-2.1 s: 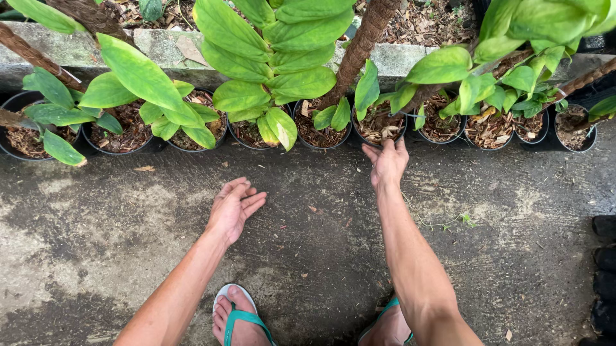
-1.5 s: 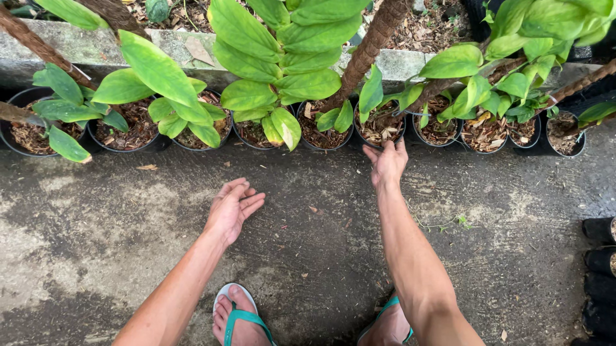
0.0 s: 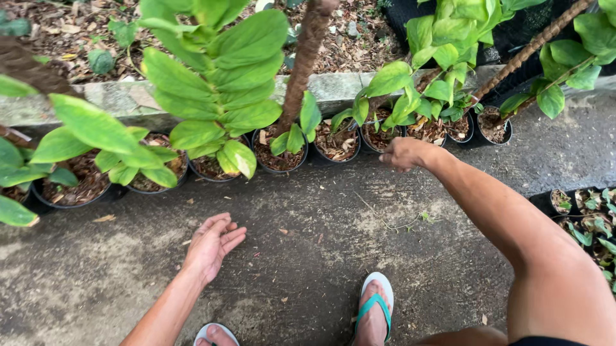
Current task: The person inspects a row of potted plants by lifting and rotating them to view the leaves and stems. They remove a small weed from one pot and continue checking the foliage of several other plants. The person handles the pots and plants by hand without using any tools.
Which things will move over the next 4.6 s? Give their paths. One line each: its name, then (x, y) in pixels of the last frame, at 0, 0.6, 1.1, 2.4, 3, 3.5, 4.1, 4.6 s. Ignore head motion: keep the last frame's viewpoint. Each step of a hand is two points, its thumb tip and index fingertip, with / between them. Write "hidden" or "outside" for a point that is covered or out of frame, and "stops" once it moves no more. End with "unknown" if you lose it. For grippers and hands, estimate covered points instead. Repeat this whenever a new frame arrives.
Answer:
potted broad-leaf plant with brown support pole: (383, 125) (383, 125) (386, 125) (395, 143) (400, 167) (403, 164) (401, 168) (351, 191)
left hand: (225, 219)/(230, 216) (316, 207)/(307, 199) (369, 173)/(362, 157) (369, 148)/(368, 131) (398, 150)/(398, 126) (409, 158)/(408, 144) (402, 164)/(402, 154) (343, 184)/(352, 177)
right hand: (377, 158)/(382, 160) (386, 142)/(387, 144) (386, 146)/(385, 142) (393, 161)/(383, 157) (396, 183)/(386, 184) (394, 183)/(383, 187) (389, 193)/(385, 185) (340, 216)/(346, 198)

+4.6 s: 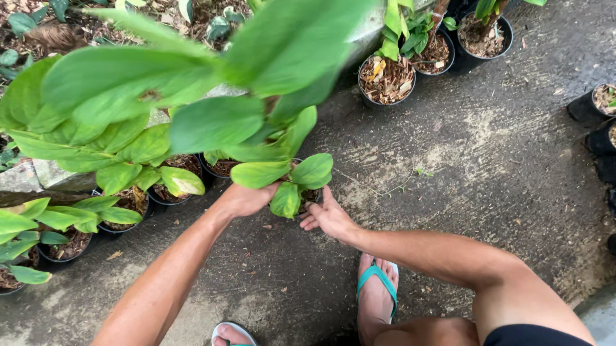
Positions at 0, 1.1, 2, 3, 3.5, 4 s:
potted broad-leaf plant with brown support pole: (292, 183) (271, 199) (281, 201) (283, 199) stops
left hand: (283, 177)/(294, 166) (256, 234)/(266, 212) (258, 245)/(270, 219) (255, 238)/(271, 210) (257, 234)/(272, 206) (238, 253)/(231, 243)
right hand: (310, 203)/(318, 181) (300, 207)/(286, 188) (306, 204)/(286, 199) (294, 201)/(282, 191) (298, 198)/(287, 195) (313, 222)/(319, 211)

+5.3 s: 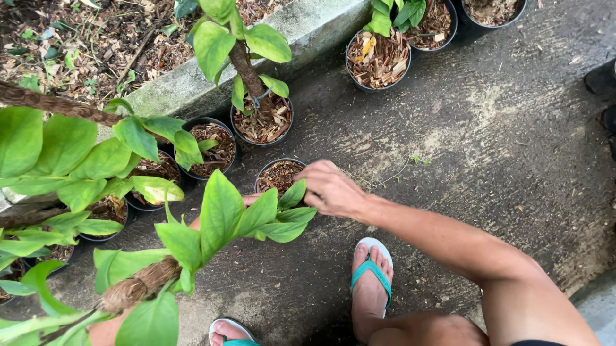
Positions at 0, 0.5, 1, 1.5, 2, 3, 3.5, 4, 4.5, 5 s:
potted broad-leaf plant with brown support pole: (280, 188) (287, 189) (327, 124) (328, 92) (326, 83) (322, 77) (327, 77) stops
potted climbing plant with overlapping pale green leaves: (378, 53) (378, 53) (378, 53) (378, 53) (378, 53) (378, 53) (378, 53) (378, 58) (378, 59) (383, 69)
left hand: (240, 298)/(241, 295) (274, 229)/(282, 216) (334, 120)/(330, 110) (330, 73)/(330, 69) (323, 73)/(323, 68) (322, 59)/(306, 42) stops
right hand: (307, 193)/(298, 185) (317, 197)/(315, 182) (360, 135)/(349, 134) (354, 92)/(349, 103) (348, 95)/(350, 83) (345, 89)/(350, 77) (364, 89)/(363, 94) (392, 83)/(404, 70) (392, 88)/(401, 63) (403, 97)/(412, 76)

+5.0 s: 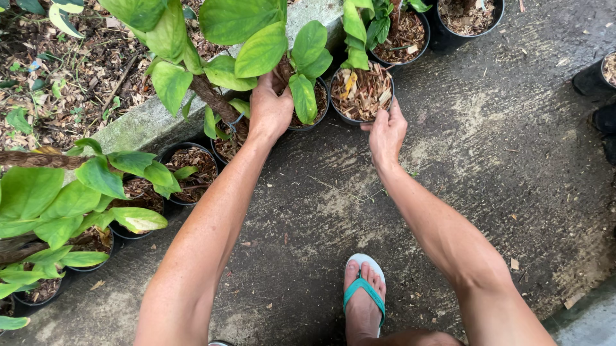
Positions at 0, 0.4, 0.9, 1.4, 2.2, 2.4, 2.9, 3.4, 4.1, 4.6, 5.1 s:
potted climbing plant with overlapping pale green leaves: (361, 85) (362, 101) (373, 117) (380, 119) (411, 130) (408, 141) (340, 208) (281, 249) (220, 249) (204, 256) (211, 259)
left hand: (298, 83)/(277, 63) (298, 83)/(279, 61) (293, 84)/(278, 62) (287, 81)/(277, 62) (282, 101)/(279, 74) (298, 138)/(293, 116) (326, 224)/(314, 168) (255, 294)/(246, 246) (185, 288)/(171, 251) (178, 287)/(171, 260) (189, 310)/(188, 284)
right hand: (383, 113)/(392, 90) (388, 129)/(391, 103) (399, 149)/(400, 124) (406, 152)/(409, 127) (435, 153)/(437, 140) (434, 160)/(434, 151) (377, 223)/(377, 204) (327, 249)/(320, 229) (259, 252)/(255, 227) (239, 249)/(232, 233) (237, 244)/(218, 241)

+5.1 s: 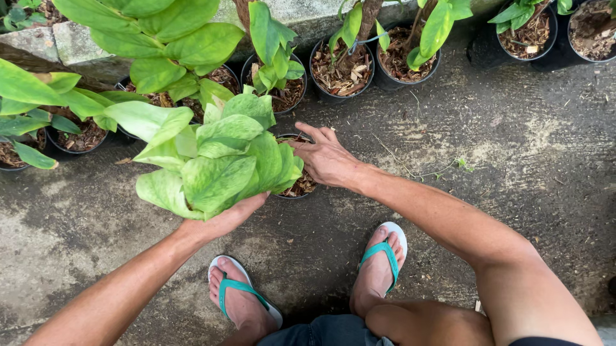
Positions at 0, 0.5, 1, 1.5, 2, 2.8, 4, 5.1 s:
left hand: (265, 198)/(268, 175) (277, 191)/(274, 171) (280, 191)/(266, 182) (280, 188)/(266, 188) (282, 186)/(268, 187) (279, 187)/(282, 174) (279, 187)/(277, 180) (277, 191)/(271, 174)
right hand: (309, 164)/(292, 155) (307, 168)/(295, 162) (300, 186)/(289, 148) (301, 187)/(294, 145) (313, 183)/(306, 164) (318, 184)/(308, 177) (311, 181)/(310, 172) (314, 175)/(312, 154)

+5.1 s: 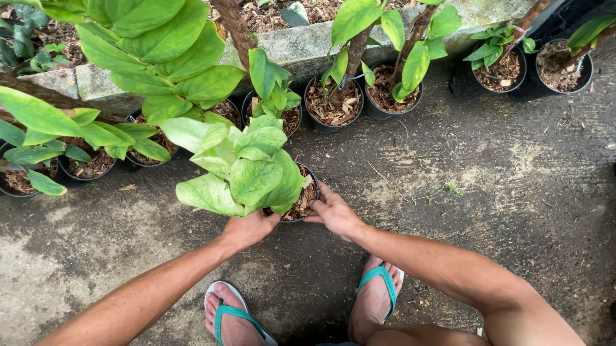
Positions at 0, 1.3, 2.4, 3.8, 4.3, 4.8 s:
potted climbing plant with overlapping pale green leaves: (286, 189) (460, 168) (465, 80) (461, 79) (462, 79) (458, 82)
left hand: (277, 216)/(272, 200) (338, 219)/(339, 184) (328, 215)/(326, 187) (340, 202)/(336, 179) (400, 125)/(383, 123) (386, 107)/(374, 111)
right hand: (313, 200)/(310, 179) (473, 187)/(464, 178) (477, 106)/(473, 94) (478, 97)/(473, 87) (472, 100)/(480, 84) (469, 105)/(480, 89)

